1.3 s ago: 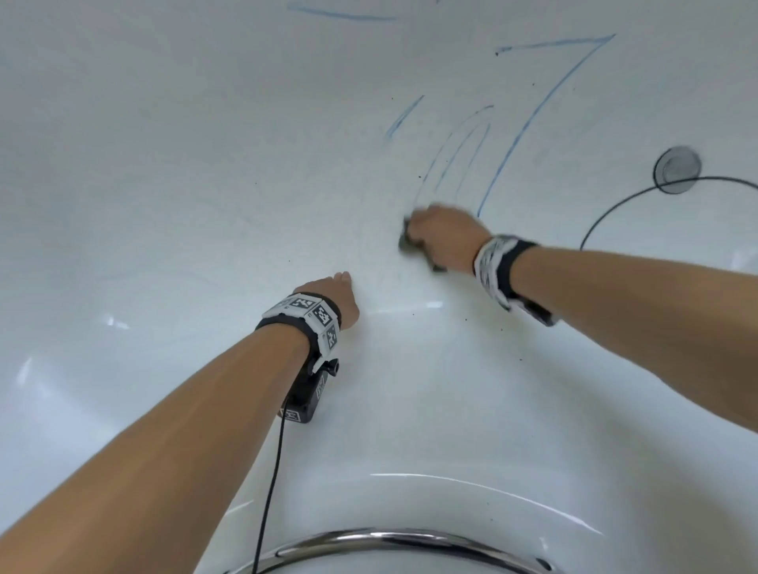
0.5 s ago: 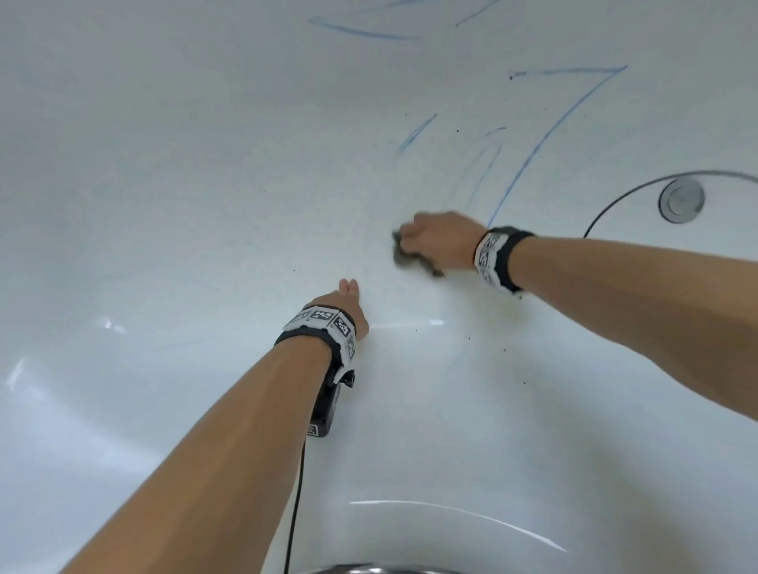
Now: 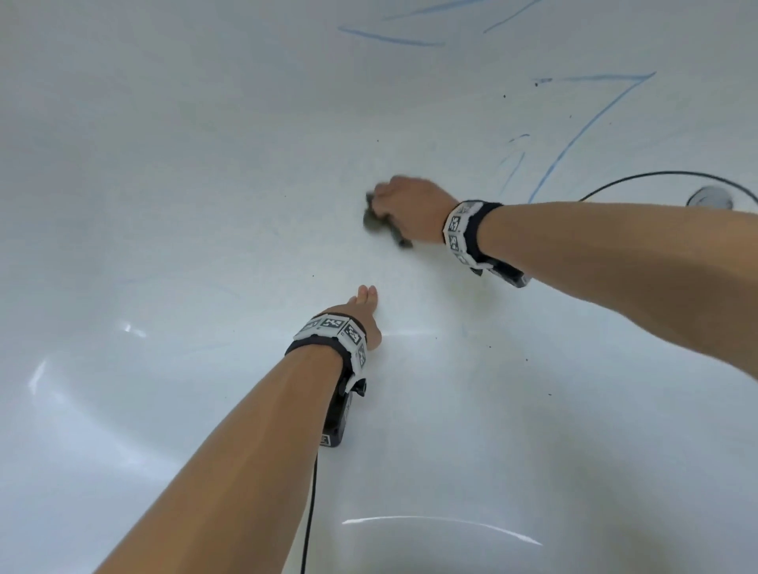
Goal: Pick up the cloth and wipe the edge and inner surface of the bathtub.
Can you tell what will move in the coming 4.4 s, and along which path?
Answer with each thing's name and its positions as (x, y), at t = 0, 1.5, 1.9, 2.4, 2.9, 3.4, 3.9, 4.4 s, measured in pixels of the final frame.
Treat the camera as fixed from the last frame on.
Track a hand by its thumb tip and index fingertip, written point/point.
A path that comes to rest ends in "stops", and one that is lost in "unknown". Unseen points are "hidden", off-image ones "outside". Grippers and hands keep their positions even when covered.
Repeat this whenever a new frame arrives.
small gray-green cloth: (379, 220) (283, 331) (315, 377) (481, 310) (517, 211) (600, 108) (682, 56) (658, 65)
left hand: (358, 332)/(372, 291) (275, 361)/(264, 374) (280, 385)/(278, 396) (429, 340)/(425, 348) (453, 280)/(458, 237) (471, 254)/(472, 205) (461, 264)/(477, 208) (457, 255)/(477, 209)
right hand: (393, 218)/(389, 223) (294, 328)/(297, 335) (323, 368)/(318, 377) (501, 296)/(489, 296) (535, 233)/(523, 227) (620, 128)/(608, 119) (690, 78)/(681, 67) (672, 92)/(659, 82)

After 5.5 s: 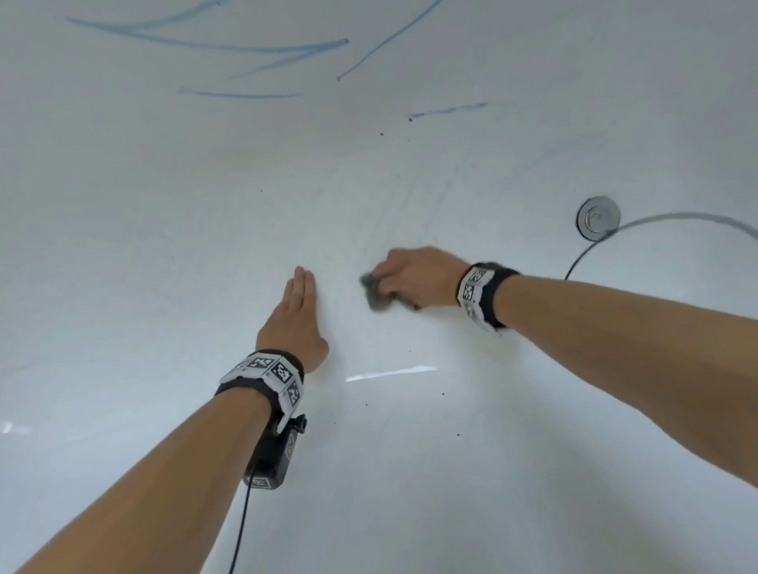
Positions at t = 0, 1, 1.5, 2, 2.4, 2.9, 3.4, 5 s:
small gray-green cloth: (379, 295) (336, 214) (413, 223) (433, 253) (416, 286) (353, 427) (369, 312) (445, 179)
left hand: (302, 331)/(305, 268) (288, 343)/(291, 284) (323, 344)/(336, 290) (321, 348)/(346, 292) (317, 350)/(346, 295) (277, 381)/(312, 330) (285, 386)/(316, 335) (307, 387)/(317, 340)
right hand: (395, 281)/(387, 283) (353, 225)/(350, 227) (430, 229)/(426, 225) (449, 259)/(449, 262) (429, 289)/(428, 289) (359, 416)/(344, 417) (391, 315)/(388, 319) (466, 189)/(460, 185)

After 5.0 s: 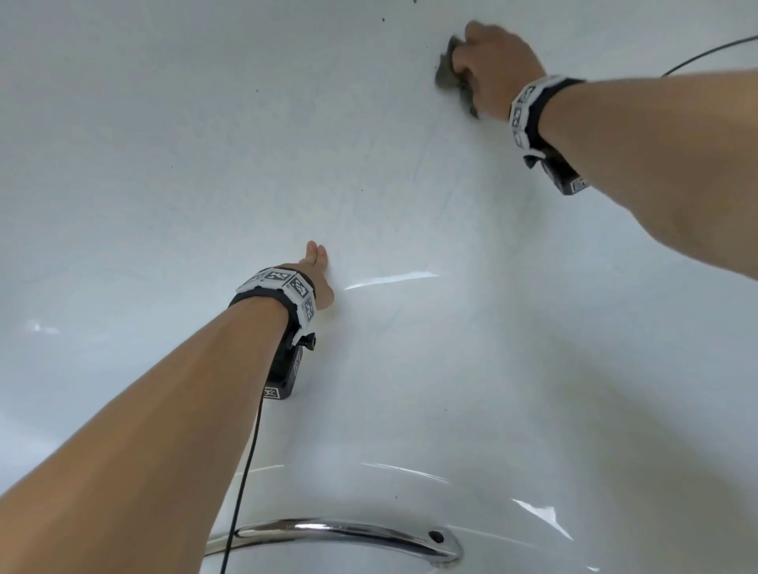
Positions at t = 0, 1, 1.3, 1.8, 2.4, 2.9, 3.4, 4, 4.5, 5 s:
small gray-green cloth: (451, 72) (458, 45) outside (644, 6) (529, 59) (493, 107) outside (443, 6) outside (569, 36)
left hand: (312, 291)/(321, 251) (309, 294)/(324, 249) (332, 265)/(334, 225) (401, 198)/(409, 143) (395, 197)/(412, 143) (390, 195)/(412, 143) (386, 199)/(414, 145) (389, 201)/(415, 143) (394, 198)/(410, 139) (316, 229)/(295, 170)
right hand: (473, 83)/(466, 79) (464, 69)/(457, 58) outside (666, 17)/(655, 11) (549, 77)/(544, 62) (506, 133)/(504, 129) outside (461, 26)/(441, 18) outside (567, 52)/(569, 30)

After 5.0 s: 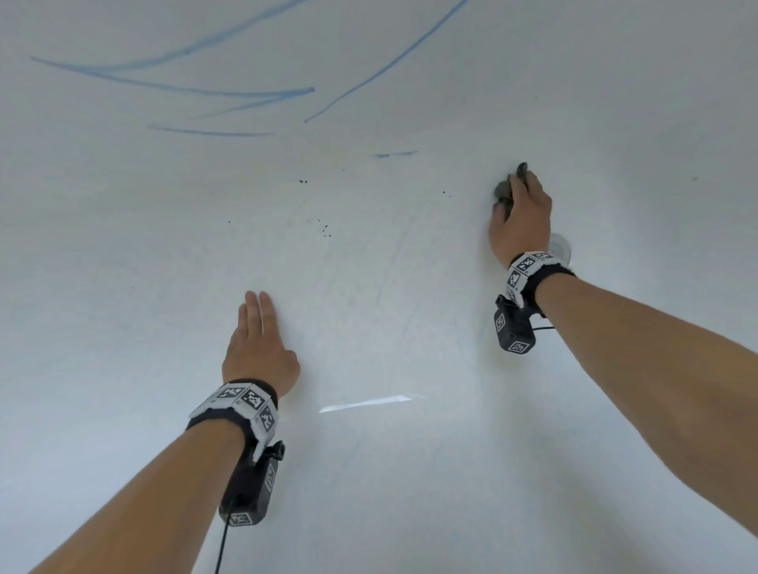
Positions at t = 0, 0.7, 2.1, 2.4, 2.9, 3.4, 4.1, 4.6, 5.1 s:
small gray-green cloth: (506, 192) (363, 221) outside outside outside outside outside outside outside
left hand: (277, 351)/(260, 293) (251, 360)/(266, 294) (288, 511)/(287, 458) outside outside outside outside outside outside
right hand: (505, 204)/(505, 186) (381, 240)/(359, 208) outside outside outside outside outside outside outside

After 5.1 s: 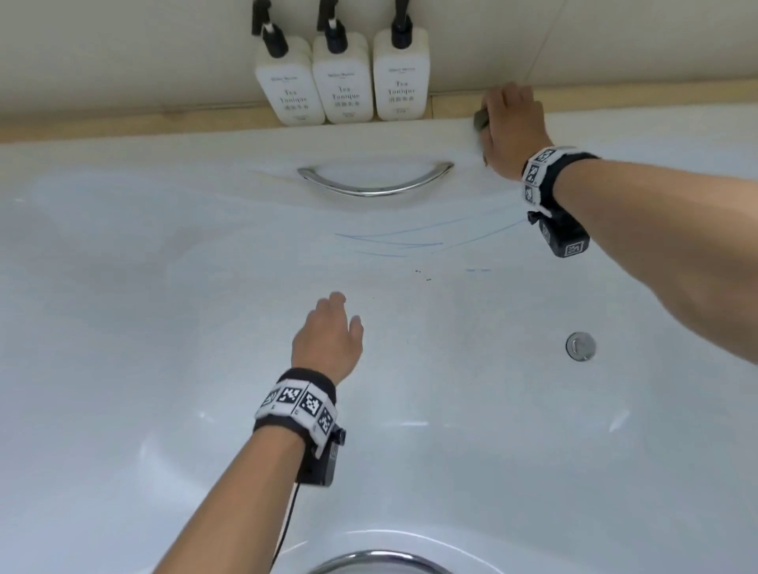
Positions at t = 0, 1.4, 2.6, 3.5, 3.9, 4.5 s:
small gray-green cloth: (482, 120) (482, 114) (333, 248) (343, 233) (360, 230) (409, 232)
left hand: (356, 313)/(344, 296) (407, 192)/(363, 200) stops
right hand: (490, 129)/(493, 113) (490, 116)/(496, 114) (342, 254)/(341, 248) (355, 237)/(355, 238) (382, 237)/(380, 236) (436, 233)/(433, 235)

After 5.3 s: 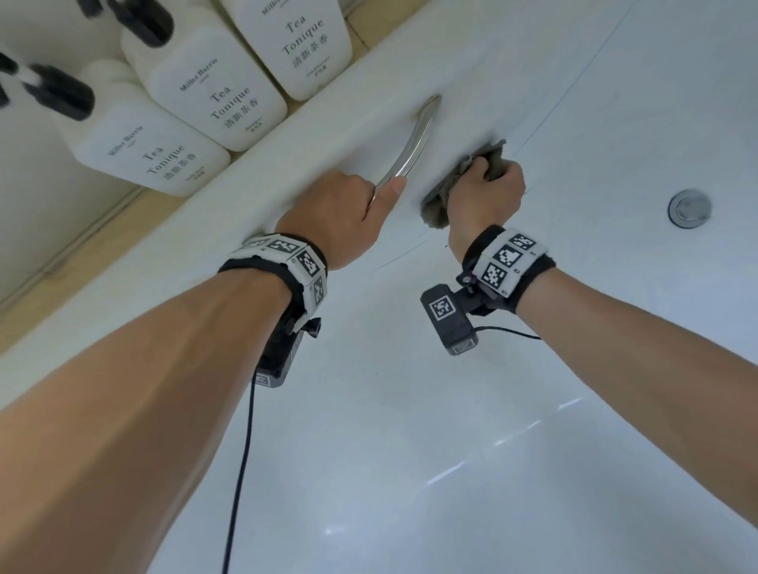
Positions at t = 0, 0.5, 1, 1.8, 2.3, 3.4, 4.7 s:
small gray-green cloth: (452, 185) (481, 164) (606, 82) outside outside (542, 95) (508, 159)
left hand: (399, 177)/(354, 229) (399, 178)/(352, 229) (441, 143)/(403, 176) (442, 110)/(414, 175) (441, 106)/(414, 175) (443, 102)/(413, 174) (437, 115)/(413, 174)
right hand: (488, 168)/(482, 174) (520, 137)/(514, 144) (684, 4)/(679, 9) outside outside (537, 106)/(549, 82) (521, 142)/(516, 144)

